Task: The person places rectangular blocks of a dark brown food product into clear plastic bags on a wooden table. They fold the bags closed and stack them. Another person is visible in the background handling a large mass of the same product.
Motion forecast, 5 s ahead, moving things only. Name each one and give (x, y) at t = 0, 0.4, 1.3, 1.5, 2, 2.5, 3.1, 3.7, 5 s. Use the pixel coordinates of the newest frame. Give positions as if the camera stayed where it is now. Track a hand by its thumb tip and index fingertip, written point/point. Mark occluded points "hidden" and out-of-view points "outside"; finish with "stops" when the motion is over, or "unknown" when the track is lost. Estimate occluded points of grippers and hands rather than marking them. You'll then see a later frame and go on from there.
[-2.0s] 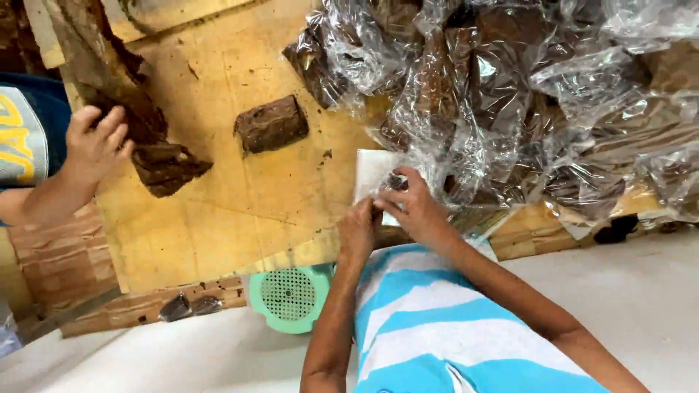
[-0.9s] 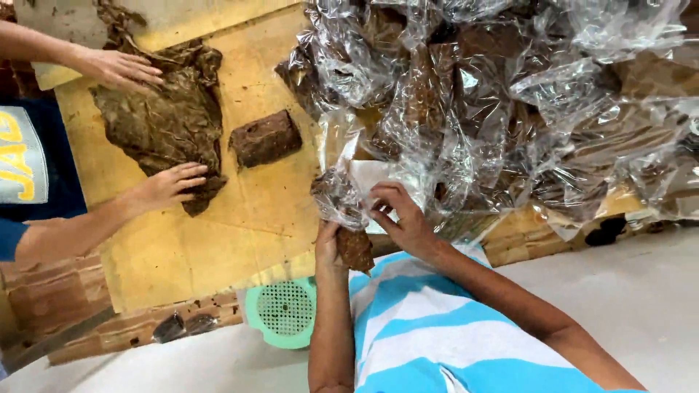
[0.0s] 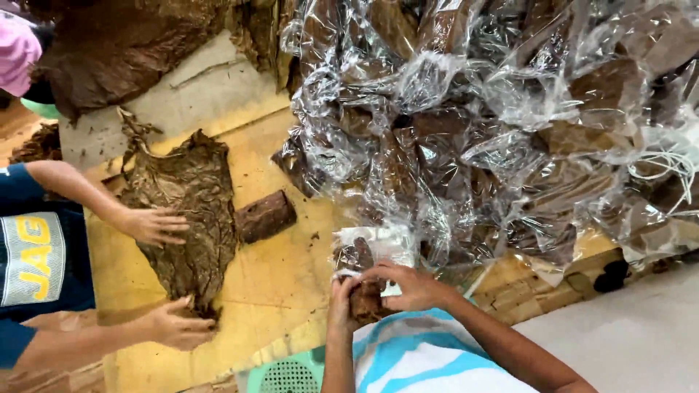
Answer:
dark brown leaf block: (362, 282) (369, 275) (363, 243) (355, 245) (347, 238) (336, 237) (381, 53) hidden hidden
clear plastic bag: (358, 242) (365, 243) (359, 236) (350, 238) (345, 246) (336, 250) (366, 74) hidden hidden
left hand: (360, 277)/(352, 277) (374, 284)/(365, 269) (363, 246)/(340, 237) (354, 251)/(346, 243) (336, 256)/(337, 243) (329, 234)/(314, 234) (409, 291)/(406, 266) (342, 263)/(342, 253) (414, 289)/(420, 289)
right hand: (385, 297)/(360, 279) (370, 291)/(369, 281) (371, 295)/(376, 293) (367, 300)/(371, 297) (365, 327)/(372, 323) (370, 279)/(370, 265) (385, 117)/(391, 98) (385, 271)/(381, 268) (395, 269)/(401, 260)

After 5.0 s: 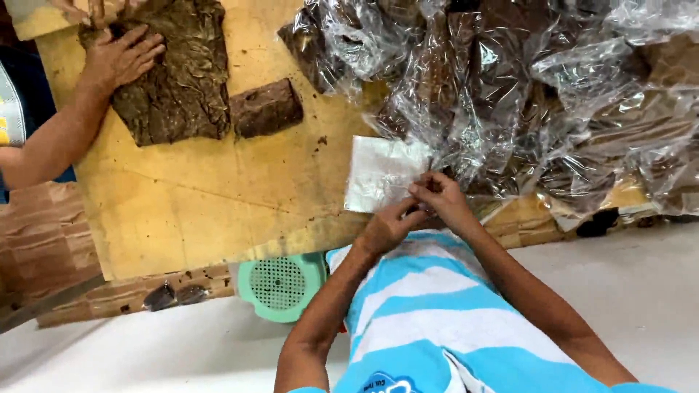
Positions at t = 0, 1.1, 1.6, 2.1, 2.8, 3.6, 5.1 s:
clear plastic bag: (393, 177) (526, 196) (460, 196) (410, 190) (399, 189) (386, 185) (382, 184)
left hand: (428, 211)/(434, 212) (410, 184)/(421, 175) (367, 168)/(398, 151) (310, 172)/(371, 164) (324, 169)/(329, 179) (299, 165)/(316, 182) (298, 161)/(298, 158)
right hand: (410, 187)/(416, 179) (589, 217)/(570, 214) (573, 200)/(558, 201) (508, 168)/(511, 168) (469, 181)/(467, 175) (451, 179)/(450, 183) (460, 173)/(460, 175)

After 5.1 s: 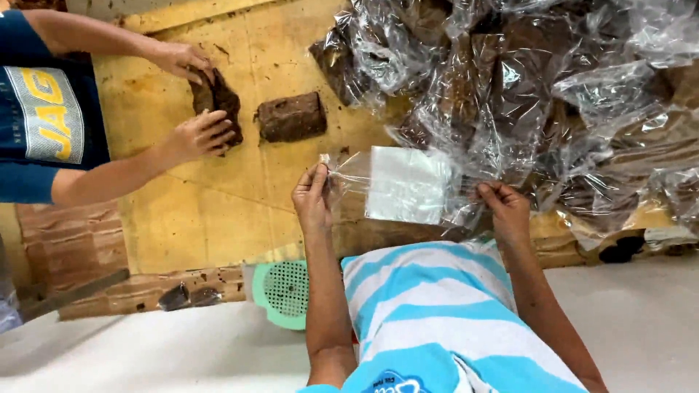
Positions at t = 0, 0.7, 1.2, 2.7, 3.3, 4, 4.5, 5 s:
clear plastic bag: (402, 191) (390, 188) (396, 196) (388, 194) (395, 207) (393, 210) (396, 209) (404, 210)
left hand: (323, 165)/(323, 163) (306, 173)/(306, 172) (339, 178)/(336, 175) (328, 173)/(310, 164) (419, 203)/(418, 193) (421, 174)/(405, 195) (413, 177)/(412, 188) (413, 181)/(410, 184)
right hand: (480, 184)/(479, 186) (464, 188)/(465, 185) (450, 185)/(454, 194) (450, 195)/(453, 192) (423, 217)/(423, 214) (423, 202)/(428, 206) stops

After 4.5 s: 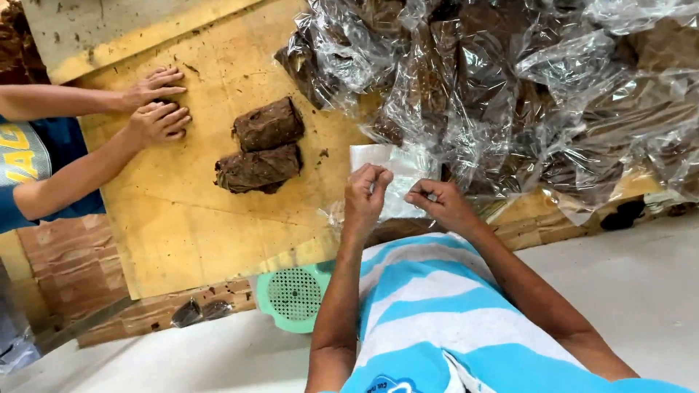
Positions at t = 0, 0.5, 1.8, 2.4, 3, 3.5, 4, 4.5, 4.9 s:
clear plastic bag: (377, 205) (386, 205) (387, 203) (383, 191) (389, 177) (369, 157) (379, 149) (432, 164) (409, 164)
left hand: (389, 171)/(390, 182) (390, 175)/(388, 178) (407, 202)/(392, 190) (353, 189)/(356, 187) (352, 171)/(365, 174) (399, 183)/(403, 180) (437, 190)/(446, 186) (474, 235)/(476, 234) (417, 177)/(413, 168)
right hand: (406, 196)/(411, 202) (409, 194)/(412, 200) (392, 192)/(398, 188) (414, 168)/(414, 181) (408, 179)/(431, 160) (389, 191)/(391, 149) (421, 141)/(389, 139) (435, 129)/(426, 105) (421, 122)/(409, 114)

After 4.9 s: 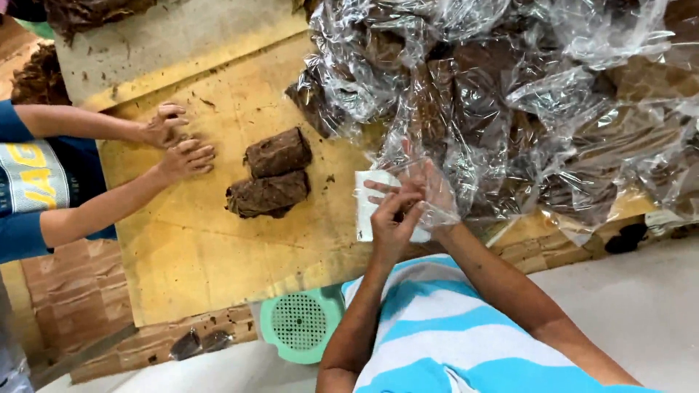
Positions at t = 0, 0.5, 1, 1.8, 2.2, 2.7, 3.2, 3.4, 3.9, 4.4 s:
dark brown leaf block: (277, 153) (277, 153) (277, 153) (289, 154) (307, 204) (367, 227) (368, 224) (370, 228) (388, 237) (386, 217)
clear plastic bag: (415, 191) (417, 197) (402, 189) (388, 194) (384, 192) (382, 190) (376, 192) (378, 192) (391, 186) (386, 189)
left hand: (423, 203)/(419, 195) (420, 197)/(419, 194) (393, 171)/(391, 169) (285, 158)/(280, 146) (311, 196)/(292, 169) (369, 226)/(365, 214) (365, 206)/(355, 188) (358, 211)/(353, 199) (392, 224)/(383, 209) (391, 208)/(367, 188)
right hand: (425, 152)/(413, 145) (420, 172)/(400, 164) (421, 239)/(416, 231) (369, 224)/(370, 200) (366, 195)/(371, 200) (350, 214)/(356, 212) (380, 229)/(378, 215) (381, 239)/(381, 234) (366, 212)/(364, 202) (379, 233)/(378, 219)

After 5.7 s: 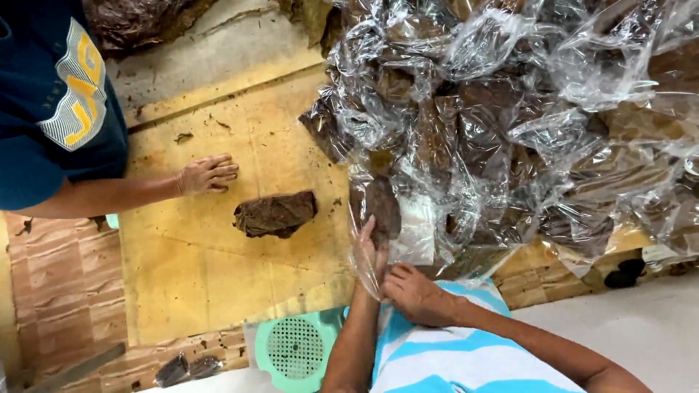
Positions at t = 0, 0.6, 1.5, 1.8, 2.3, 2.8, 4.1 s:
dark brown leaf block: (275, 214) (275, 214) (271, 215) (270, 216) (273, 213) (327, 245) (339, 254)
clear plastic bag: hidden hidden hidden hidden hidden (398, 233) (453, 211)
left hand: (375, 220)/(370, 209) (384, 238)/(376, 231) (322, 239)/(322, 230) (295, 235)/(277, 220) (281, 227)/(278, 211) (352, 254)/(333, 244) (345, 252)/(329, 245)
right hand: (384, 297)/(388, 297) (389, 237)/(390, 231) (427, 230)/(423, 223) (417, 272)/(409, 267) (409, 274)/(406, 266) (404, 264)/(395, 248) (473, 216)/(467, 211)

